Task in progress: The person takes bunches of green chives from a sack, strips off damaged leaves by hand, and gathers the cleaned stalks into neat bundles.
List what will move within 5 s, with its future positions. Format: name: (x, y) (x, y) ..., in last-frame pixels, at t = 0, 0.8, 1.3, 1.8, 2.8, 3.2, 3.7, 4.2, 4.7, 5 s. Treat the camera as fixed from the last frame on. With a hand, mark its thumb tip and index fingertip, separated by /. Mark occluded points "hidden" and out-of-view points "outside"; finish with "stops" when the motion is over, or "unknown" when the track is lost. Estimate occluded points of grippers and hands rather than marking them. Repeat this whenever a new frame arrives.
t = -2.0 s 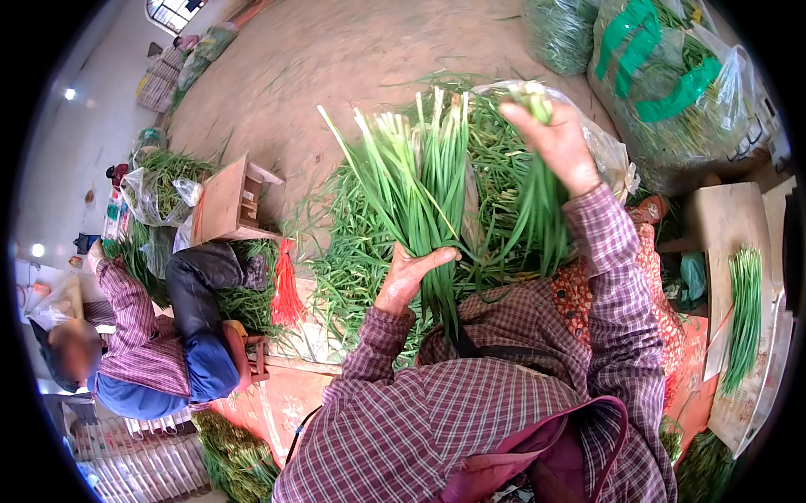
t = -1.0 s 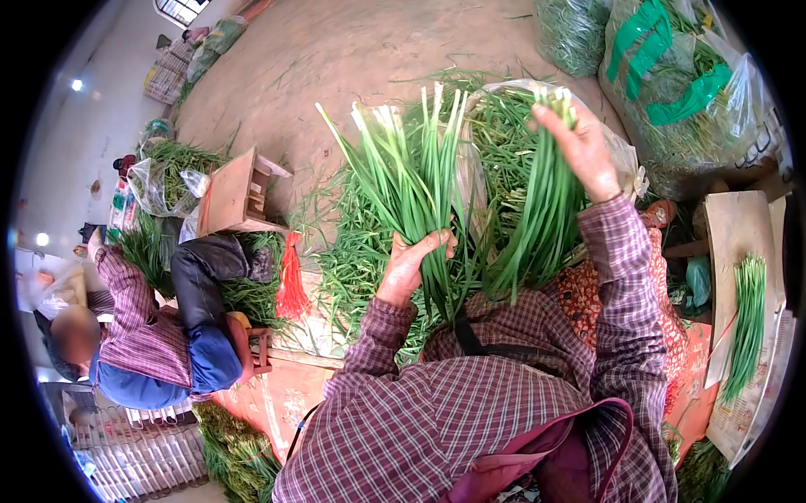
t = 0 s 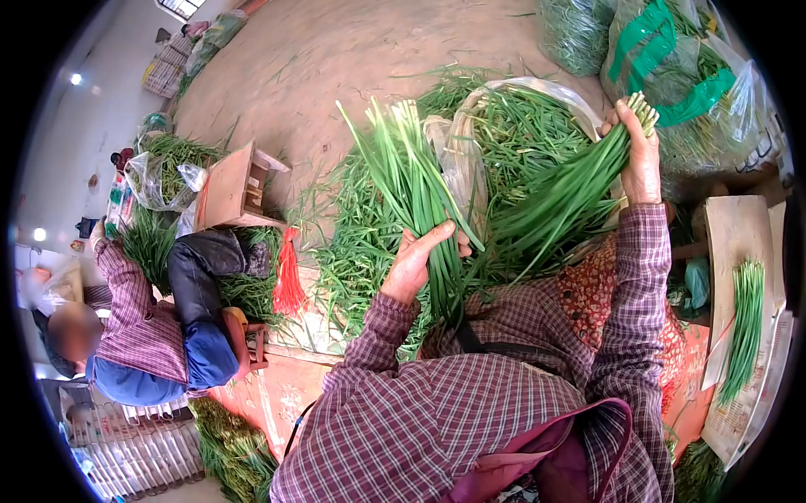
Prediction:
bunch of green chives: (573, 186) (531, 220) (560, 196) (511, 218) (510, 223) (511, 222) (507, 224) (520, 232) (545, 216) (553, 216)
bunch of green chives: (419, 195) (433, 186) (424, 193) (442, 200) (441, 198) (452, 209) (448, 202) (478, 185) (494, 173) hidden
left hand: (449, 227)/(454, 218) (443, 216)/(451, 210) (435, 225)/(437, 219) (457, 228)/(453, 219) (456, 233)/(459, 230) (480, 241)/(478, 238) (474, 237)/(467, 207) (490, 211)/(490, 197) (489, 208)/(491, 198) (489, 221)/(485, 207)
right hand: (614, 105)/(610, 105) (495, 170)/(500, 155) (533, 134)/(539, 129) (479, 162)/(495, 156) (496, 153)/(490, 141) (495, 157)/(490, 134) (513, 156)/(507, 145) (517, 167)/(512, 153) (559, 138)/(553, 125) (555, 143)/(549, 132)

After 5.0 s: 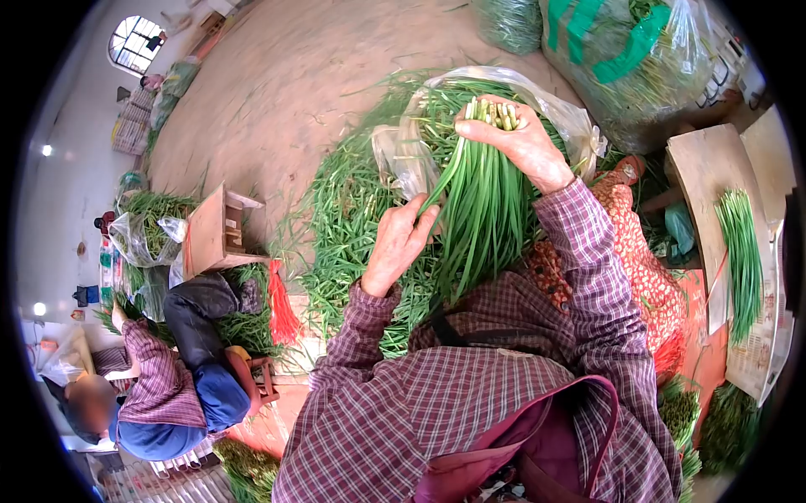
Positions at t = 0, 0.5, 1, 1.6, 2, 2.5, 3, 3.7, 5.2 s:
bunch of green chives: (484, 195) (518, 162) (522, 228) (370, 94) (368, 86) (547, 238) (557, 230) (552, 229) (549, 230)
left hand: (434, 214)/(429, 202) (356, 117)/(350, 31) (523, 129)/(526, 113) (255, 11)/(263, 14) (290, 4)/(282, 5) (611, 313)/(626, 303) (610, 341)/(615, 335) (609, 337)/(621, 327) (604, 338)/(615, 328)
right hand: (466, 124)/(462, 115) (488, 90)/(492, 80) (494, 116)/(505, 57) (506, 210)/(495, 203) (562, 171)/(565, 167) (685, 237)/(675, 230) (619, 265)/(616, 258) (583, 257)/(591, 236) (592, 240)/(596, 236)

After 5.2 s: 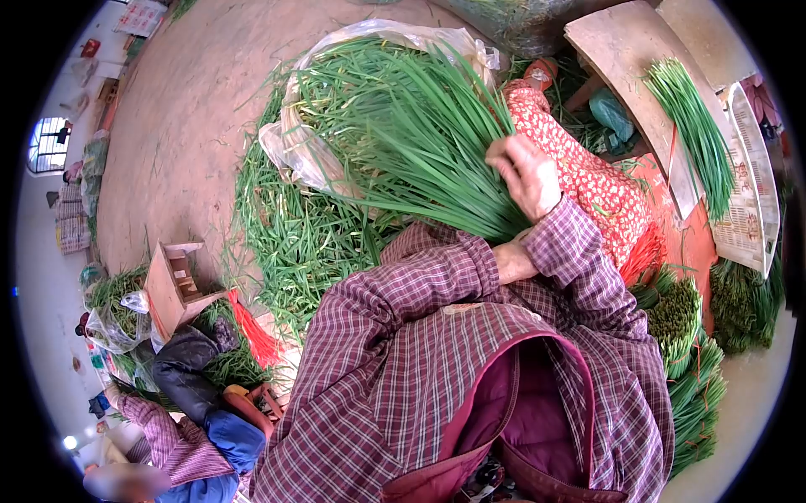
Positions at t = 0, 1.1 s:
bunch of green chives: (453, 163) (492, 170)
left hand: (556, 259)/(568, 245) (585, 212)/(595, 195)
right hand: (495, 159)/(498, 153) (573, 205)/(593, 63)

